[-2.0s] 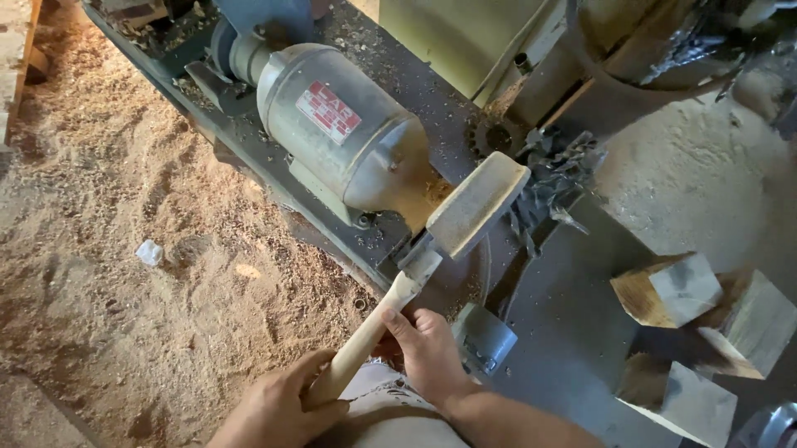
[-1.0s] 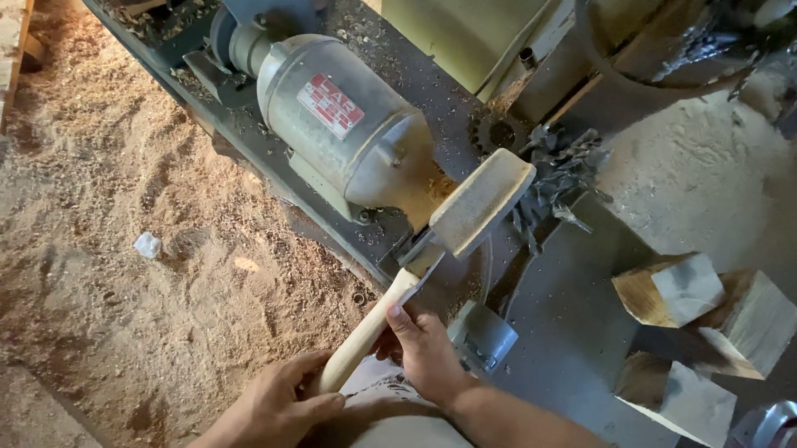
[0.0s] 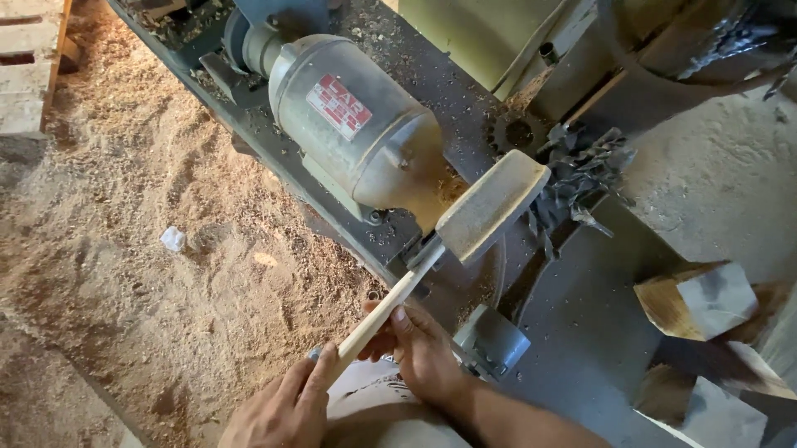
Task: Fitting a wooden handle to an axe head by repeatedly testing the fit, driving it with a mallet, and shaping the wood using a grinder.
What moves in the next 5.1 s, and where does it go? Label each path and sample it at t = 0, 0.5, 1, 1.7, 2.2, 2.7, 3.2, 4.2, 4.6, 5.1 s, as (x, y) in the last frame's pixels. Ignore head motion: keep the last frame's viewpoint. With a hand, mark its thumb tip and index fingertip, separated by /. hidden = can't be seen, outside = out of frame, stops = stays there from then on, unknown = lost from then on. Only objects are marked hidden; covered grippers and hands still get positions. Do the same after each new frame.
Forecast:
left hand: (322, 405)/(332, 345) (334, 401)/(335, 344) (343, 404)/(343, 360) (346, 403)/(351, 360) (344, 392)/(340, 364) (341, 391)/(339, 376) (337, 385)/(344, 388) (337, 392)/(341, 380) (332, 381)/(342, 377) (329, 390)/(345, 397)
right hand: (399, 311)/(363, 308) (405, 309)/(386, 335) (398, 311)/(385, 335) (395, 306)/(383, 349) (399, 305)/(373, 334) (398, 307)/(376, 334) (397, 306)/(379, 333) (400, 308)/(379, 334) (398, 309)/(385, 331) (404, 314)/(386, 335)

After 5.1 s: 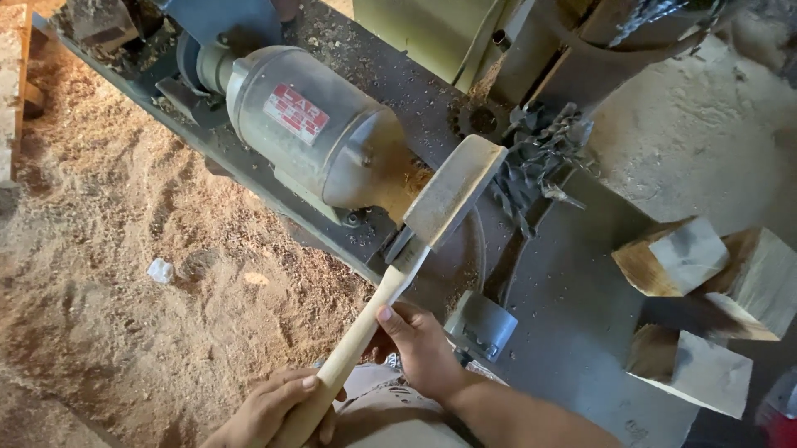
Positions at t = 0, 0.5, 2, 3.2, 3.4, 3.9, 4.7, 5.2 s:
pale wooden axe handle: (351, 345) (346, 356) (344, 344) (344, 343) (340, 346) (255, 399) outside (181, 442)
left hand: (313, 393)/(330, 398) (320, 409)/(348, 378) (329, 406)/(309, 412) (321, 392)/(322, 420) (311, 386)/(322, 407) (234, 442)/(223, 394) outside outside
right hand: (379, 308)/(366, 332) (375, 309)/(358, 329) (364, 305)/(357, 327) (368, 304)/(360, 326) (363, 308)/(358, 336) (322, 364)/(318, 325) outside (368, 405)/(372, 418)

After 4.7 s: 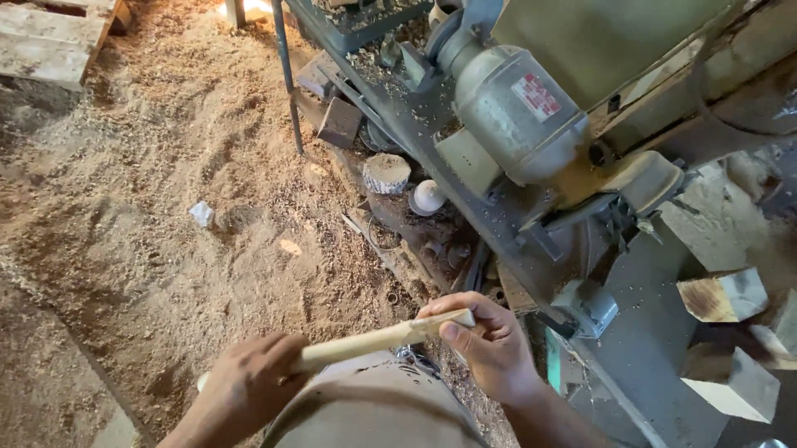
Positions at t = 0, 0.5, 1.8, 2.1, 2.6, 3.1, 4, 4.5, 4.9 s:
pale wooden axe handle: (342, 350) (310, 344) (171, 379) (110, 406) outside outside outside outside outside
left hand: (315, 365)/(305, 354) (278, 382)/(281, 360) (155, 409)/(150, 399) (133, 419)/(115, 447) outside outside outside outside outside
right hand: (445, 329)/(434, 314) (531, 331)/(514, 350) (426, 341)/(421, 349) (329, 265)/(335, 262) (237, 237)/(249, 230) (123, 323)/(152, 312) outside outside outside

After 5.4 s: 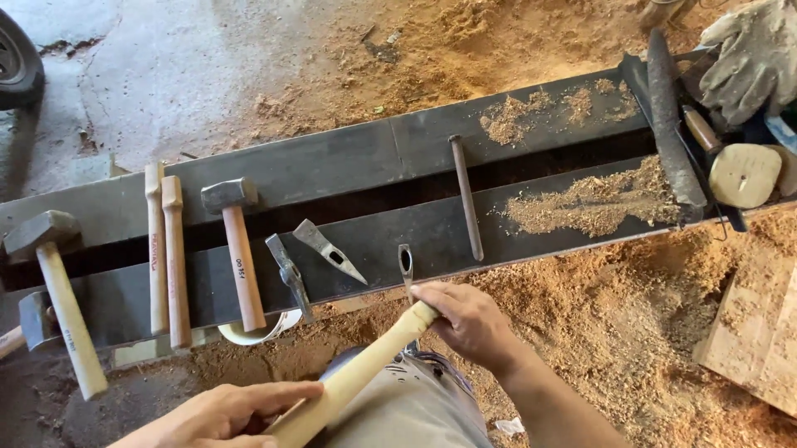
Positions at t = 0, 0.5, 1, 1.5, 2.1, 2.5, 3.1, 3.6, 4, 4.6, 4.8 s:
pale wooden axe handle: (349, 380) (290, 307) (347, 265) (376, 258) (402, 240) (411, 241) (399, 239) (376, 238) (344, 250) (346, 257) (362, 256)
rusty axe head: (407, 269) (407, 266) (409, 268) (408, 270) (410, 271) hidden hidden hidden hidden (335, 295) (349, 296)
left hand: (288, 430)/(324, 388) (304, 321)/(298, 287) (356, 283)/(360, 249) (388, 281)/(395, 252) (420, 263)/(405, 260) (427, 267)/(429, 244) (396, 266)/(404, 239) (375, 269)/(381, 233) (381, 273)/(388, 213) (185, 380)/(186, 359) (163, 389)/(168, 380)
right hand: (425, 319)/(414, 292) (398, 302)/(404, 269) (403, 285)/(409, 236) (400, 277)/(406, 239) (403, 275)/(409, 240) (392, 286)/(404, 257) (379, 300)/(393, 277) (346, 279)/(366, 254) (289, 228)/(304, 221) (350, 217)/(372, 226) (373, 223)/(389, 228)

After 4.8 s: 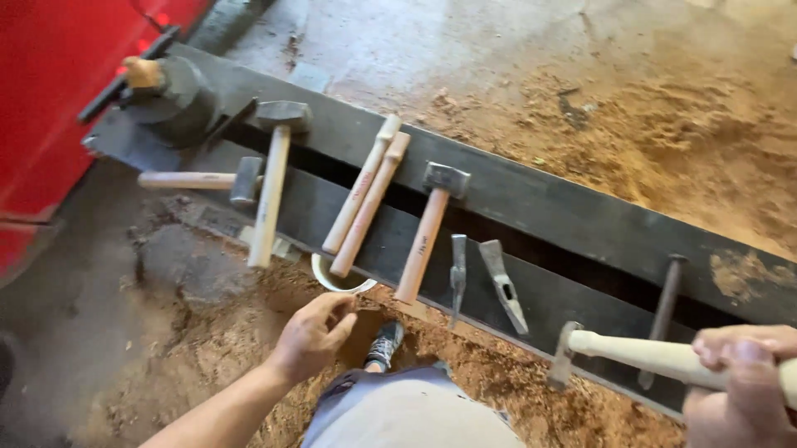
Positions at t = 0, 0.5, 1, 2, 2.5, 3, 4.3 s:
pale wooden axe handle: (685, 362) (688, 367) (695, 369) (762, 395) (746, 379) (732, 392) (704, 384)
rusty axe head: (564, 356) (560, 361) (594, 368) (688, 419) (681, 403) (691, 409) (673, 405)
small sledgehammer with reddish wooden handle: (430, 224) (430, 224) (430, 224) (641, 231) (721, 324) (685, 337) (650, 335)
left hand: (353, 317)/(356, 311) (282, 246)/(261, 220) (435, 274)/(403, 241) (515, 295)/(682, 177) (567, 330)/(787, 300) (525, 367)/(729, 291) (507, 356)/(562, 315)
right hand: (742, 350)/(751, 363) (743, 344)/(746, 365) (727, 345)/(750, 356) (759, 361)/(764, 375) (717, 354)/(775, 315) (741, 373)/(794, 365) (709, 352)/(769, 367)

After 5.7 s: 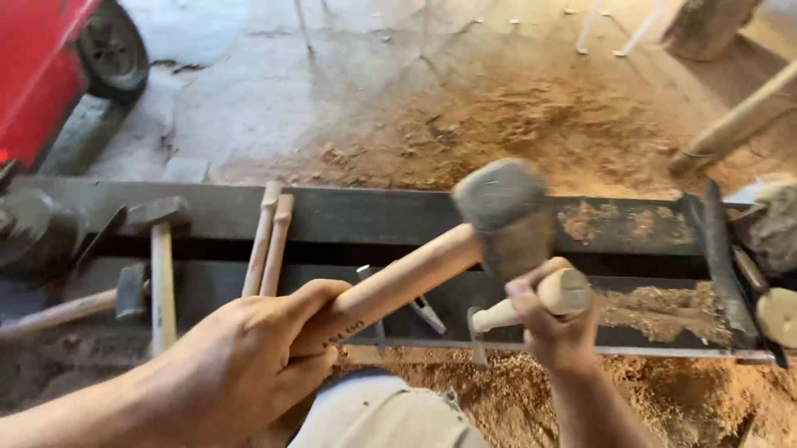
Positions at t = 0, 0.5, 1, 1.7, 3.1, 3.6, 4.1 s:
pale wooden axe handle: (517, 307) (520, 305) (604, 300) (542, 350) outside outside outside
rusty axe head: (477, 337) (461, 330) (459, 303) (386, 365) outside outside outside
small sledgehammer with reddish wooden handle: (411, 276) (311, 267) (308, 274) stops
left hand: (322, 358)/(346, 320) (306, 318)/(302, 307) (315, 305)/(294, 283) (407, 379)/(417, 360) outside outside outside
right hand: (517, 288)/(526, 291) (481, 300)/(481, 306) (601, 280)/(593, 300) (620, 354)/(558, 323) outside outside outside

